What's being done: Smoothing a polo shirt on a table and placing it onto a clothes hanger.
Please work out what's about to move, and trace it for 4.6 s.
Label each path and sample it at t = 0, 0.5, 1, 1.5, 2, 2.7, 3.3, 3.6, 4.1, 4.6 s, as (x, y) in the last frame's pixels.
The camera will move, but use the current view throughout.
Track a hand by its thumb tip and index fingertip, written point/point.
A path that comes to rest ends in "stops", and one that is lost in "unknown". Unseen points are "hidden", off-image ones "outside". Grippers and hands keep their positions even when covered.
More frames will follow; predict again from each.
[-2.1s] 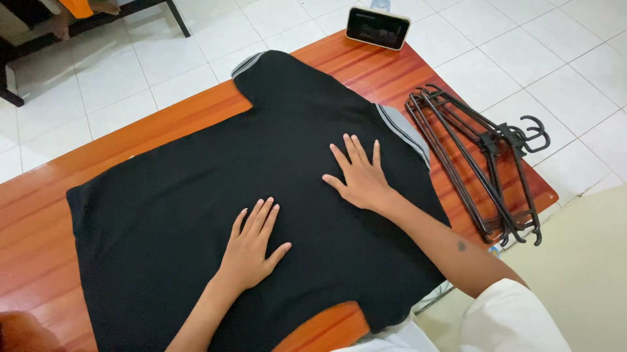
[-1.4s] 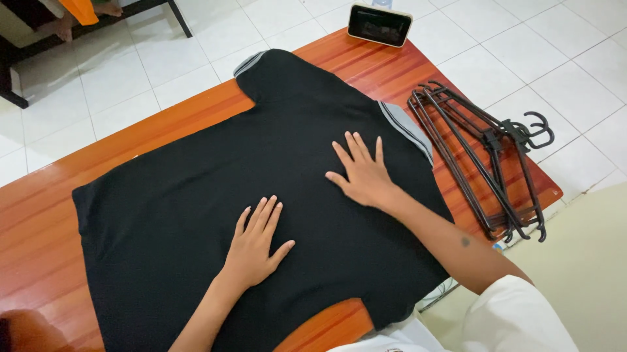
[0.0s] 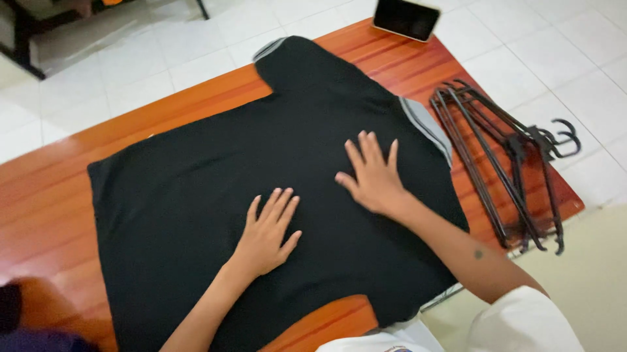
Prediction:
black polo shirt with grey collar: (279, 181) (279, 181) (279, 181) (279, 181) (290, 200) (203, 219) (220, 220) (212, 227) (192, 69) (296, 246)
left hand: (300, 234)/(292, 198) (258, 249)/(244, 215) (219, 250)/(184, 225) (176, 236)/(155, 214) (217, 247)/(205, 223) (251, 266)/(231, 233) (238, 263)/(247, 248) (263, 276)/(248, 247) (12, 99)/outside outside
right hand: (338, 179)/(350, 143) (345, 194)/(342, 161) (365, 179)/(366, 149) (407, 155)/(409, 129) (403, 168)/(409, 152) (245, 226)/(225, 225) (296, 188)/(277, 158) (315, 169)/(296, 153) outside (429, 140)/(420, 123)

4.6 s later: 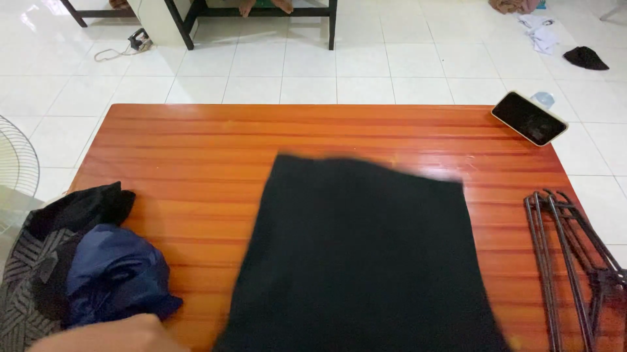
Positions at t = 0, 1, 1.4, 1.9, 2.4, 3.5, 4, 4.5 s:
black polo shirt with grey collar: (362, 264) (350, 245) (356, 229) (360, 219) (349, 234) (347, 260) (339, 256) (335, 250)
black plastic clothes hanger: hidden (600, 273) (600, 273) (590, 269) (611, 278) (392, 134) (338, 154) (330, 154)
left hand: (168, 332)/(198, 312) (320, 244)/(313, 206) (311, 223)/(304, 205) (309, 148)/(303, 140) (296, 159)/(283, 146) (300, 162)/(298, 165) (304, 146)/(297, 151) (308, 140)/(303, 143)
right hand: (534, 220)/(530, 201) (404, 232)/(408, 197) (576, 266)/(570, 258) outside outside (434, 134)/(441, 138) (377, 156)/(376, 149) (359, 170)/(352, 166)

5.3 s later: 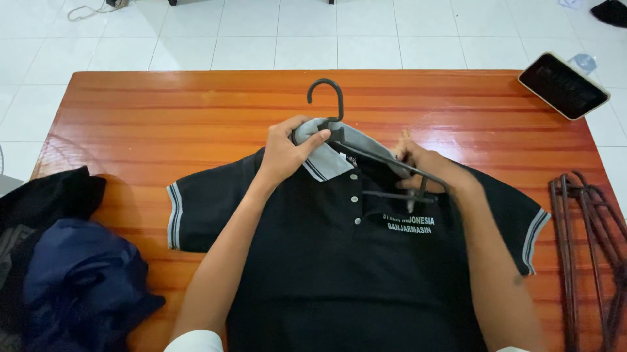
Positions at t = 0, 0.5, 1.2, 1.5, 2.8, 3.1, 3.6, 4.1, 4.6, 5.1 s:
black polo shirt with grey collar: (353, 249) (355, 250) (346, 248) (350, 253) (350, 275) (350, 273) (353, 270) (354, 273) (346, 271) (350, 270)
black plastic clothes hanger: (348, 147) (342, 136) (347, 130) (332, 140) stops
left hand: (328, 136)/(322, 129) (328, 137)/(319, 128) (331, 139)/(317, 119) (336, 161)/(333, 143) (351, 239)/(349, 233) (349, 230)/(350, 225) stops
right hand: (400, 187)/(398, 159) (417, 166)/(415, 148) (379, 147)/(388, 146) (383, 147)/(387, 137) (356, 237)/(368, 241) (360, 237)/(368, 240) (358, 236)/(363, 237) (354, 238)/(354, 233) stops

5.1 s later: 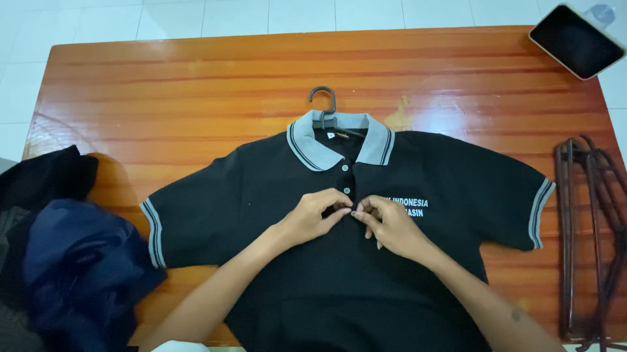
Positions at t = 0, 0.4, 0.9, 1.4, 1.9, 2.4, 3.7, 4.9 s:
left hand: (347, 214)/(351, 205) (346, 194)/(346, 183) (350, 189)/(347, 185) (350, 189)/(348, 182) (347, 187)/(348, 176) (348, 187)/(347, 179) (348, 184)/(342, 175) (345, 187)/(345, 167)
right hand: (356, 216)/(356, 218) (341, 207)/(365, 206) (357, 190)/(367, 187) (359, 186)/(363, 188) (357, 187)/(356, 185) (357, 190)/(355, 188) (353, 191)/(352, 184) (355, 185)/(356, 185)

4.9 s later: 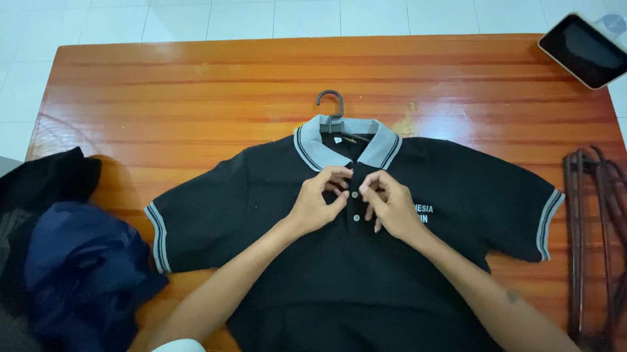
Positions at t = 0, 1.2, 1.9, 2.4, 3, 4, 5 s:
left hand: (348, 194)/(349, 174) (353, 180)/(350, 171) (353, 181)/(346, 170) (352, 181)/(349, 176) (346, 179)/(348, 177) (349, 181)/(351, 176) (349, 184)/(347, 177)
right hand: (358, 192)/(359, 192) (363, 188)/(365, 177) (362, 189)/(364, 181) (360, 189)/(362, 181) (357, 188)/(358, 177) (357, 191)/(356, 181) (360, 193)/(351, 181)

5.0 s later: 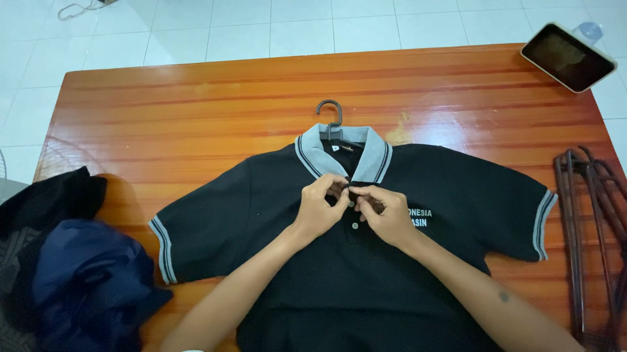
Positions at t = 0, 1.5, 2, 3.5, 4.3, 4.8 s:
black polo shirt with grey collar: (357, 256) (354, 257) (355, 258) (353, 260) (335, 267) (337, 248)
black plastic clothes hanger: (332, 135) (332, 135) (332, 135) (332, 135) (337, 132) (349, 60)
left hand: (348, 190)/(346, 183) (349, 195)/(349, 188) (351, 197)/(351, 191) (291, 171)/(281, 158) (270, 166)/(258, 155) (283, 194)/(271, 171)
right hand: (359, 199)/(350, 188) (354, 197)/(353, 192) (354, 197)/(355, 194) (359, 182)/(356, 177) (311, 104)/(336, 99) (330, 12)/outside

